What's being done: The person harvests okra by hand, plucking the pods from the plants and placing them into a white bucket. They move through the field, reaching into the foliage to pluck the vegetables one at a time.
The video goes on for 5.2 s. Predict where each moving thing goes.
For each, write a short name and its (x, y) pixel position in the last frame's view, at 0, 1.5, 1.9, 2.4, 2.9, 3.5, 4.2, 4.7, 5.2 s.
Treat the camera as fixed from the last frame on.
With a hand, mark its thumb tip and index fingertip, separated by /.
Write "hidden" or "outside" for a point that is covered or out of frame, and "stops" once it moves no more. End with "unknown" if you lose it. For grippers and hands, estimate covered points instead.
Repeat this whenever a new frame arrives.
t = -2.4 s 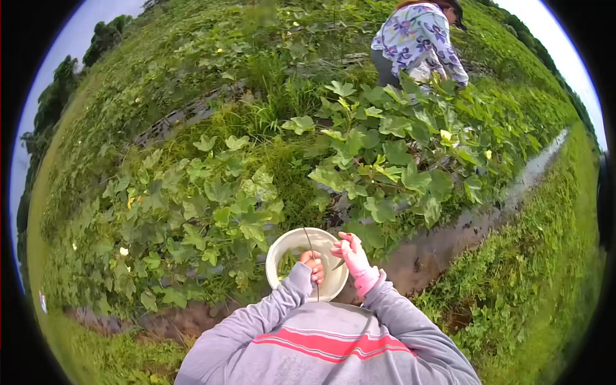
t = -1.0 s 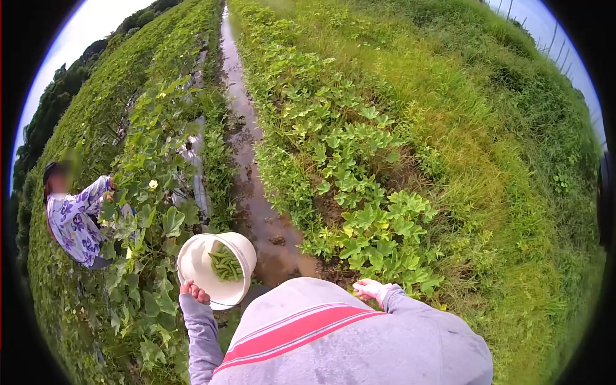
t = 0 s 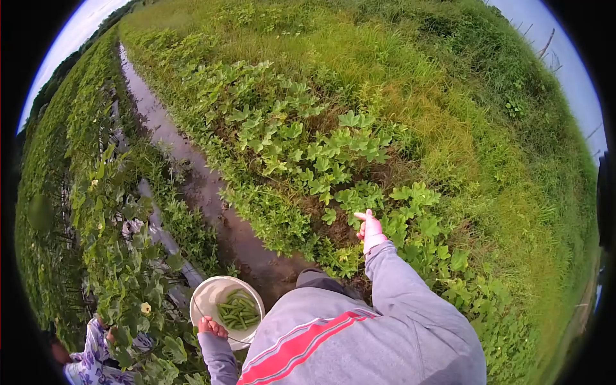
white plastic bucket: (227, 311) (222, 257) (227, 254) (221, 249) (211, 266) (219, 309) (215, 307) (218, 290) (212, 275)
left hand: (201, 318)/(208, 318) (190, 271)/(192, 273) (190, 273)/(191, 275) (199, 268)/(201, 268) (198, 287)/(198, 284) (214, 317)/(214, 316) (207, 322)/(207, 322) (200, 308)/(201, 305) (183, 288)/(186, 290)
right hand: (369, 211)/(357, 215) (351, 164)/(347, 169) (341, 169)/(337, 175) (315, 171)/(314, 175) (260, 249)/(262, 243) (273, 260)/(278, 259) (283, 254)/(286, 251) (309, 257)/(309, 249) (357, 219)/(362, 224)

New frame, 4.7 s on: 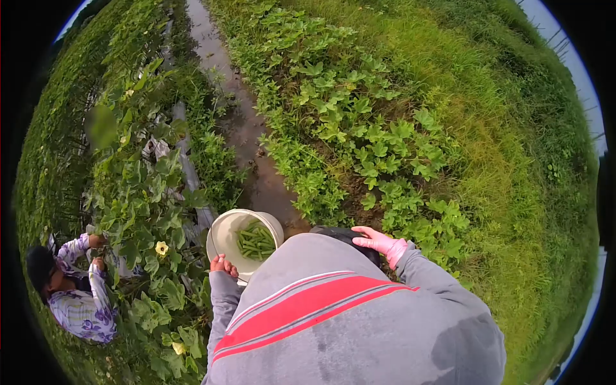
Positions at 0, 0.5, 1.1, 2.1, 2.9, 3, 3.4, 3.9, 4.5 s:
white plastic bucket: (245, 244) (242, 225) (221, 183) (183, 143) (210, 101) (212, 102) (213, 118) (217, 98) (220, 87)
left hand: (220, 258)/(222, 255) (206, 231)/(209, 234) (160, 226)/(171, 219) (155, 159)/(160, 157) (171, 105)/(175, 107) (171, 104)/(174, 106) (171, 122)/(174, 121) (184, 98)/(185, 100) (201, 91)/(202, 91)
right hand: (358, 241)/(355, 231) (401, 217)/(401, 222) (358, 145)/(358, 148) (332, 130)/(335, 133) (321, 70)/(322, 72) (324, 75)/(327, 78) (330, 85)/(333, 87) (316, 84)/(322, 87) (283, 47)/(284, 45)

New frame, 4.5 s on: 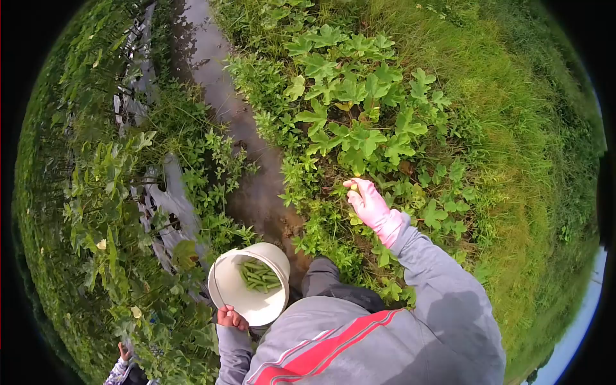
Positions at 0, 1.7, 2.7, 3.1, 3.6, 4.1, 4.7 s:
white plastic bucket: (249, 283) (230, 303) (234, 355) outside (251, 383) (195, 348) (181, 310)
left hand: (229, 311)/(229, 309) (232, 334)/(229, 330) (239, 362)/(241, 360) outside/(263, 383) outside (186, 357)/(190, 355) (184, 324)/(190, 325)
right hand: (353, 196)/(353, 186) (359, 153)/(362, 153) (212, 330)/(206, 322) (242, 279)/(238, 274) (336, 206)/(339, 201) (351, 229)/(353, 227) (202, 170)/(207, 172)

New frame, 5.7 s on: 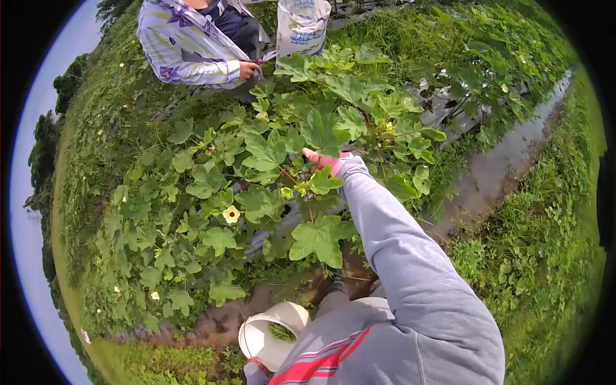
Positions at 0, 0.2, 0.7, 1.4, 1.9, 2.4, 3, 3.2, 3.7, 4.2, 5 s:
white plastic bucket: (272, 334) (272, 333) (263, 313) (321, 258) (438, 272) (471, 276) (500, 258) (519, 231) (514, 180) (532, 163) (552, 195)
left hand: (253, 354)/(257, 357) (255, 350)/(259, 354) (245, 336)/(248, 339) (319, 275)/(317, 276) (424, 272)/(422, 271) (469, 253)/(467, 256) (522, 213)/(522, 227) (530, 185)/(532, 201) (512, 146)/(516, 156) (536, 133)/(536, 143) (563, 163)/(562, 170)
right hand: (313, 163)/(319, 159) (315, 181)/(319, 173) (313, 182)/(318, 179) (395, 184)/(390, 184) (458, 278)/(460, 271) (467, 332)/(467, 333) (447, 348)/(441, 350) (460, 330)/(451, 332) (502, 293)/(493, 299) (520, 289)/(515, 293) (543, 315)/(543, 316)

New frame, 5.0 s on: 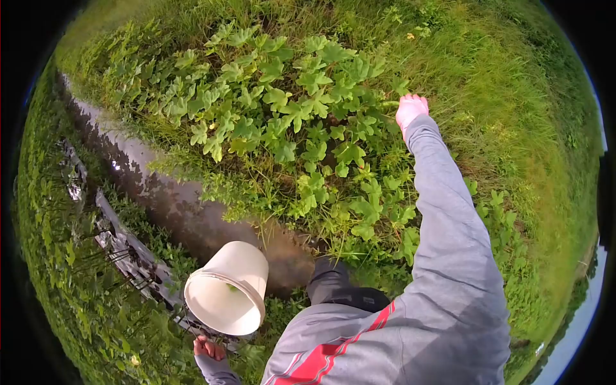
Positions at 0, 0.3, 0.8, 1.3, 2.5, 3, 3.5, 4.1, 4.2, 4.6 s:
white plastic bucket: (227, 289) (240, 289) (253, 298) (244, 274) (253, 280) (246, 290) (248, 268) (254, 283) (253, 285) (246, 286)
left hand: (192, 341)/(203, 340) (198, 335)/(212, 332) (215, 337)/(227, 335) (210, 321)/(220, 320) (232, 322)/(239, 322) (229, 326)/(234, 327) (222, 321)/(229, 321) (234, 326)/(241, 326) stops
right hand: (405, 113)/(404, 102) (384, 118)/(383, 112) (371, 133)/(375, 130) (361, 152)/(369, 154) (334, 80)/(340, 68) (340, 28)/(340, 29) (310, 78)/(314, 84) (328, 143)/(329, 140) (327, 143)/(328, 140) (318, 137)/(323, 139)

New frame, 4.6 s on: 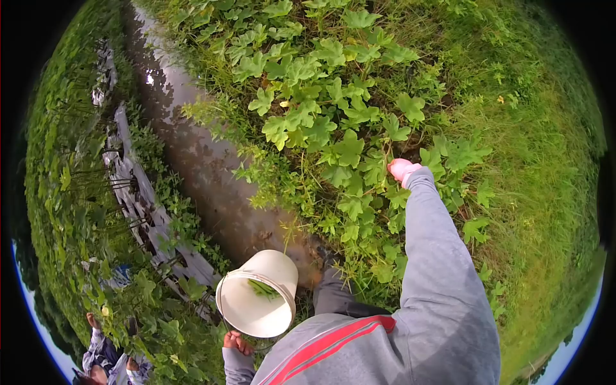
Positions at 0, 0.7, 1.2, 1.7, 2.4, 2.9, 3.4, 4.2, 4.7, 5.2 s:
white plastic bucket: (257, 294) (268, 292) (231, 306) (168, 319) (175, 287) (194, 218) (183, 214) (196, 227) (191, 226) (176, 222)
left hand: (231, 333)/(236, 335) (231, 332)/(240, 333) (215, 314)/(218, 313) (156, 329)/(160, 329) (150, 297)/(155, 300) (141, 261)/(147, 266) (142, 246)/(147, 250) (154, 263)/(159, 265) (154, 263)/(157, 265) (158, 241)/(161, 243)
right hand: (391, 171)/(393, 174) (384, 172)/(384, 173) (265, 274)/(264, 255) (344, 298)/(350, 296) (333, 149)/(331, 141) (380, 76)/(377, 78) (361, 71)/(358, 70) (352, 97)/(353, 99) (364, 111)/(369, 113) (204, 181)/(207, 171)

